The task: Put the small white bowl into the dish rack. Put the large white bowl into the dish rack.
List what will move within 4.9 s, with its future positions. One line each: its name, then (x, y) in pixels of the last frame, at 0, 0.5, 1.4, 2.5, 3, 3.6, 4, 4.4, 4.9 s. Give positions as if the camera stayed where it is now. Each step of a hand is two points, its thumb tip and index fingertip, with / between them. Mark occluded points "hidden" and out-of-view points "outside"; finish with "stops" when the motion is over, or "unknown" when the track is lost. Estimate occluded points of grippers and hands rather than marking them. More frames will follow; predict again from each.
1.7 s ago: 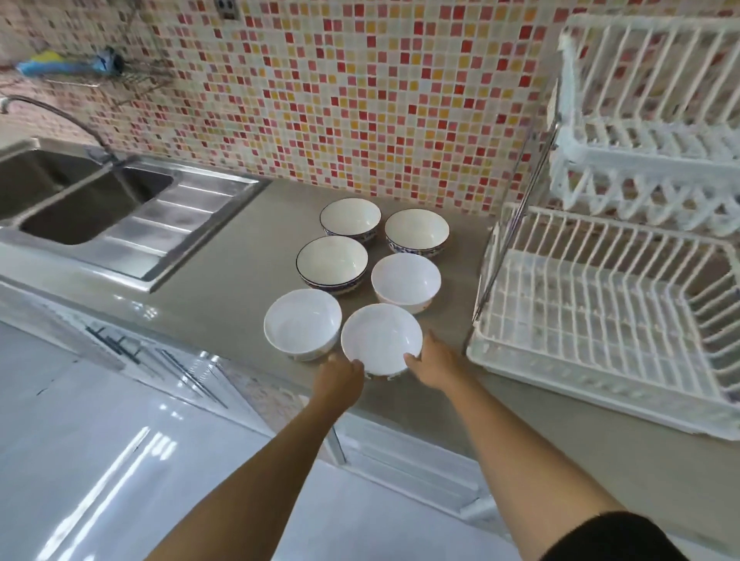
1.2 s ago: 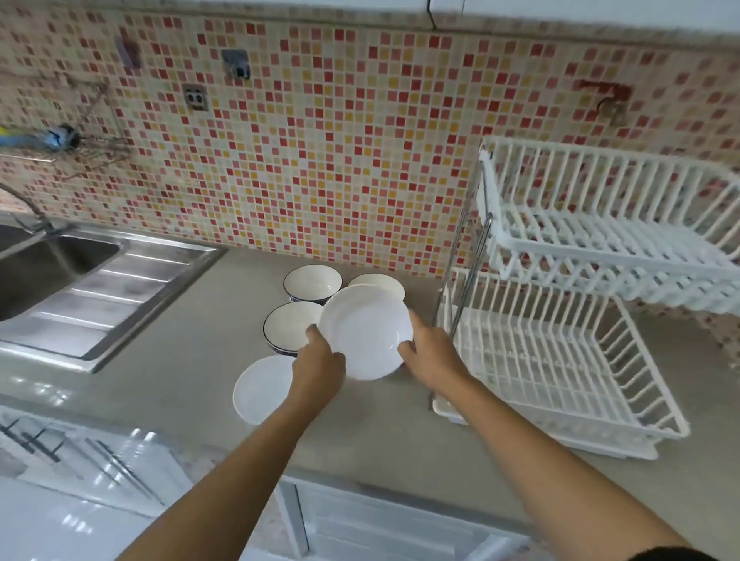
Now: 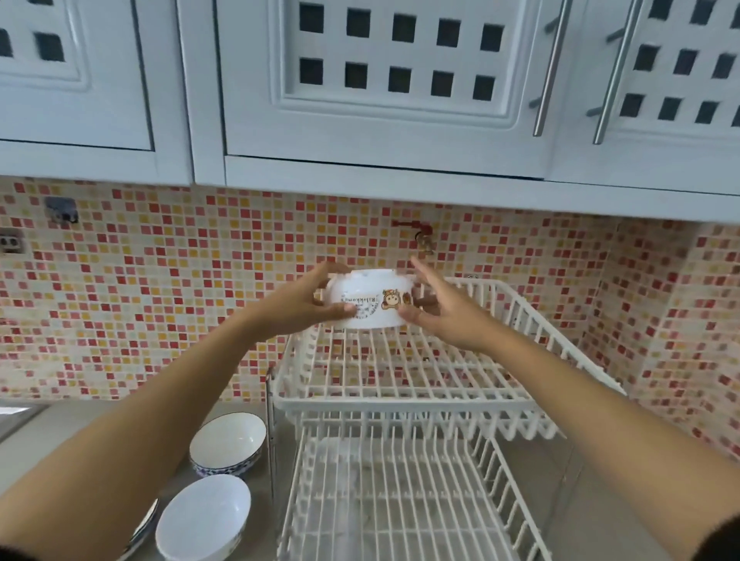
small white bowl with bear print: (370, 298) (374, 337) (366, 348) stops
large white bowl with cartoon print: outside outside outside outside (196, 294) (366, 281) (378, 279) (374, 317) (371, 332)
left hand: (360, 310)/(354, 275) (359, 358)/(360, 314) (134, 340)/(123, 308) outside (121, 316)/(131, 307) (358, 286)/(355, 238) (372, 297)/(362, 260) (369, 334)/(359, 301) (368, 336)/(358, 296)
right hand: (392, 309)/(409, 254) (389, 359)/(391, 307) (131, 331)/(164, 281) (54, 560)/outside (133, 334)/(204, 287) (354, 324)/(372, 241) (388, 304)/(405, 233) (394, 339)/(402, 294) (392, 346)/(403, 297)

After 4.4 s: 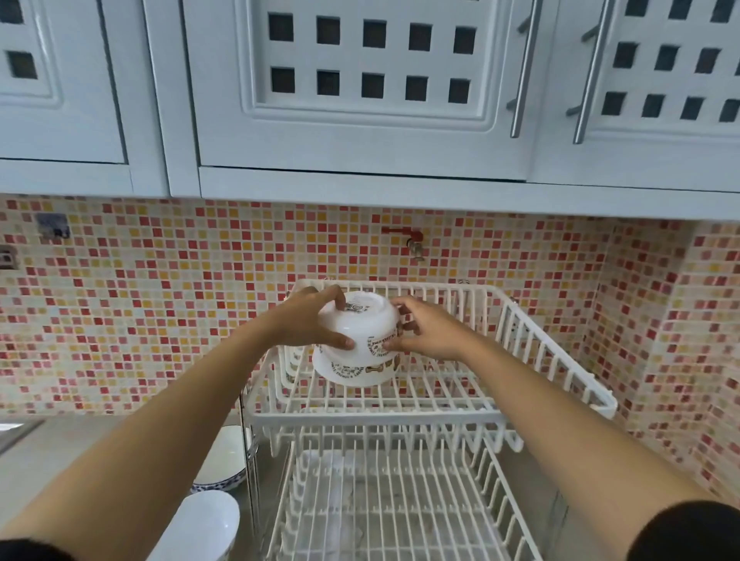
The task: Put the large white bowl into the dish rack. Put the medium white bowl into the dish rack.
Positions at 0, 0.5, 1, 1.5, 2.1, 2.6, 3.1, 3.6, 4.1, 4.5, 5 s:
large white bowl with cartoon print: (360, 326) (356, 341) (344, 339) stops
medium white bowl with colorful print: (201, 529) (201, 529) (201, 529) (201, 529) (201, 533) (170, 512) (92, 370) (286, 284) (367, 341) (359, 347) (354, 347)
left hand: (351, 344)/(342, 310) (351, 346)/(342, 305) (170, 319)/(174, 306) (115, 535)/(106, 545) (158, 557)/(141, 557) (100, 498)/(114, 469) outside/(1, 371) (244, 304)/(207, 240) (356, 396)/(334, 288) (349, 397)/(333, 304) (283, 327)/(254, 262)
right hand: (378, 348)/(388, 301) (376, 356)/(388, 305) (196, 331)/(207, 292) (188, 504)/(213, 478) (208, 553)/(241, 534) (198, 519)/(207, 468) (91, 378)/(120, 347) (278, 334)/(319, 263) (378, 398)/(394, 295) (375, 396)/(384, 306) (352, 355)/(356, 285)

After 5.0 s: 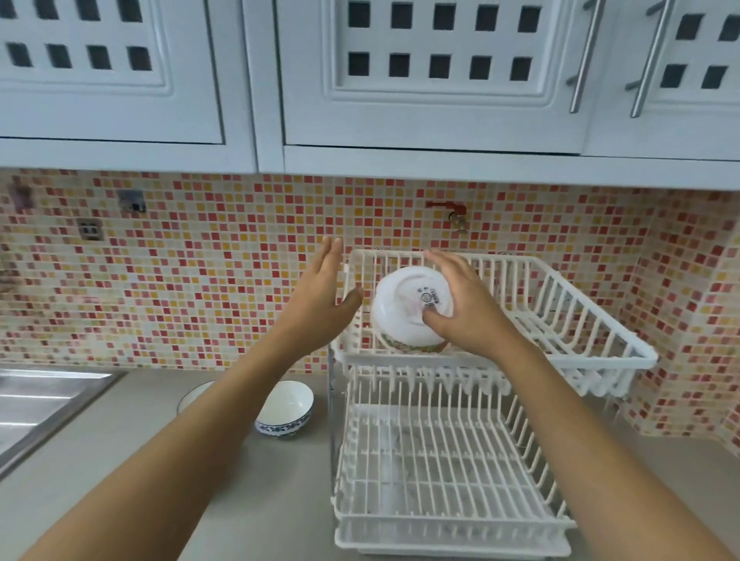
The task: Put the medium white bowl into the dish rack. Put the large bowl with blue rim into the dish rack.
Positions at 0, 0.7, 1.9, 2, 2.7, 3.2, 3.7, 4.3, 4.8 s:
large blue-rimmed bowl: (174, 460) (174, 460) (161, 433) (152, 415) (286, 248) (528, 215) (537, 270) (510, 310) (506, 315)
left hand: (366, 283)/(340, 229) (148, 458)/(132, 425) (102, 460)/(110, 428) (90, 439)/(95, 405) (204, 216)/(245, 202) (514, 231)/(497, 185) (535, 293)/(522, 230) (514, 336)/(494, 280) (509, 342)/(494, 274)
right hand: (423, 308)/(425, 250) (175, 444)/(189, 396) (201, 432)/(209, 409) (193, 418)/(208, 391) (361, 266)/(363, 204) (592, 243)/(570, 184) (573, 306)/(558, 245) (551, 338)/(522, 265) (549, 344)/(521, 273)

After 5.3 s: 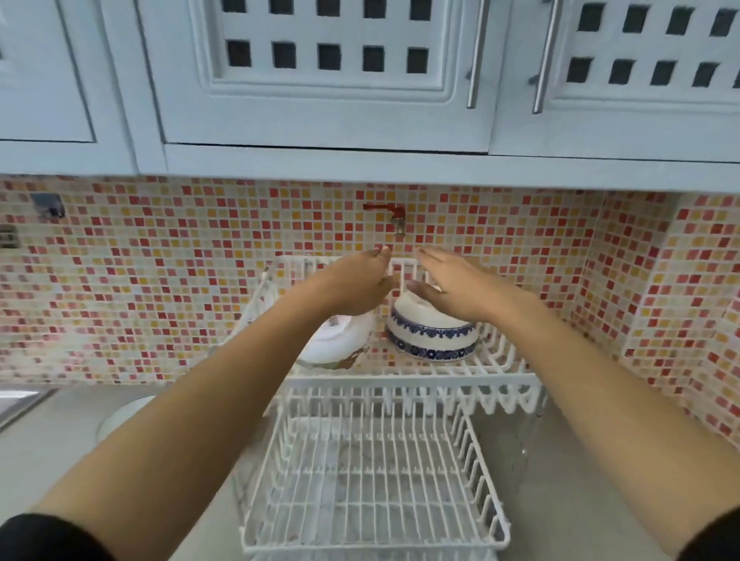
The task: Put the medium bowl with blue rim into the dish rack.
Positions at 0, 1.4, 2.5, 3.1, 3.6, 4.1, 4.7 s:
medium blue-rimmed bowl: (232, 426) (232, 426) (182, 432) (12, 325) (256, 231) (448, 257) (448, 300)
left hand: (389, 272)/(384, 237) (142, 449)/(139, 462) (122, 434)/(123, 431) outside (143, 203)/(211, 189) (440, 287)/(428, 229) (436, 331)/(431, 279)
right hand: (399, 280)/(407, 241) (207, 430)/(238, 423) (201, 443)/(213, 420) outside/(59, 293) (273, 213)/(311, 182) (478, 280)/(480, 201) (465, 338)/(458, 260)

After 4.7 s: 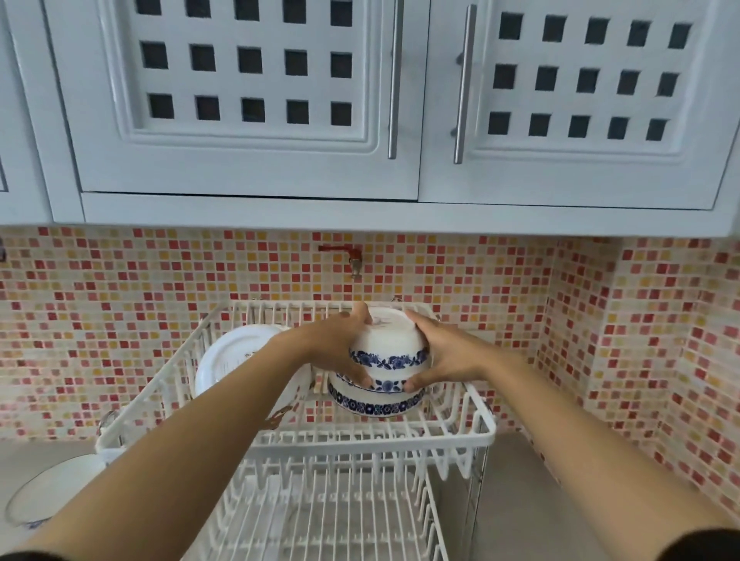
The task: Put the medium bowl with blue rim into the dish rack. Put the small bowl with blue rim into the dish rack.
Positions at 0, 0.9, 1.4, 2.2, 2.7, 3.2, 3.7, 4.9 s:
medium blue-rimmed bowl: (386, 349) (370, 367) stops
small blue-rimmed bowl: (53, 490) (53, 490) (53, 490) (53, 490) (62, 491) outside outside (374, 326)
left hand: (370, 385)/(369, 326) (296, 323)/(301, 282) outside/(2, 362) outside (10, 517)/(7, 504) outside outside (366, 368)/(346, 276)
right hand: (399, 392)/(398, 306) (318, 351)/(331, 287) outside/(33, 337) (68, 480)/(109, 451) (108, 481)/(121, 473) (48, 438)/(67, 415) outside (398, 405)/(413, 269)

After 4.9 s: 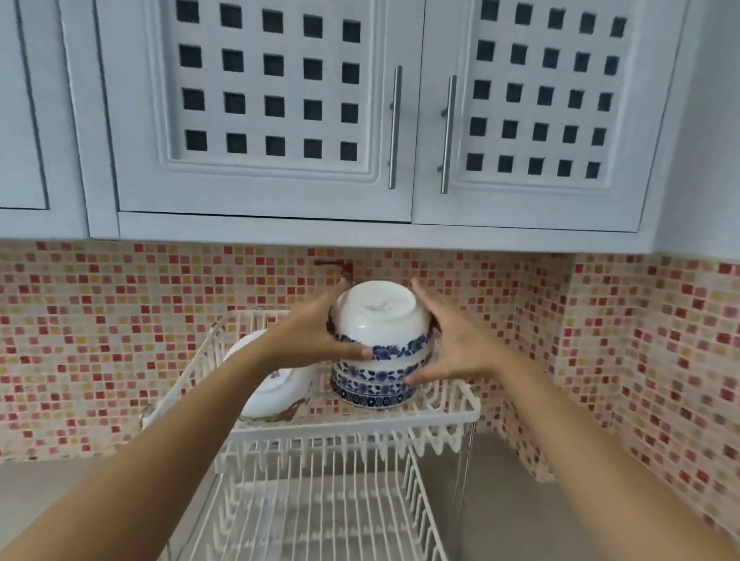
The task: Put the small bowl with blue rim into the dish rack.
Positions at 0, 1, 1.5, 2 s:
small blue-rimmed bowl: (382, 324) (386, 363) (386, 364) (381, 372)
left hand: (379, 356)/(354, 284) (384, 409)/(356, 322) (372, 364)/(344, 312) (300, 394)/(286, 352)
right hand: (404, 388)/(411, 278) (408, 400)/(399, 318) (412, 391)/(407, 320) (360, 392)/(376, 353)

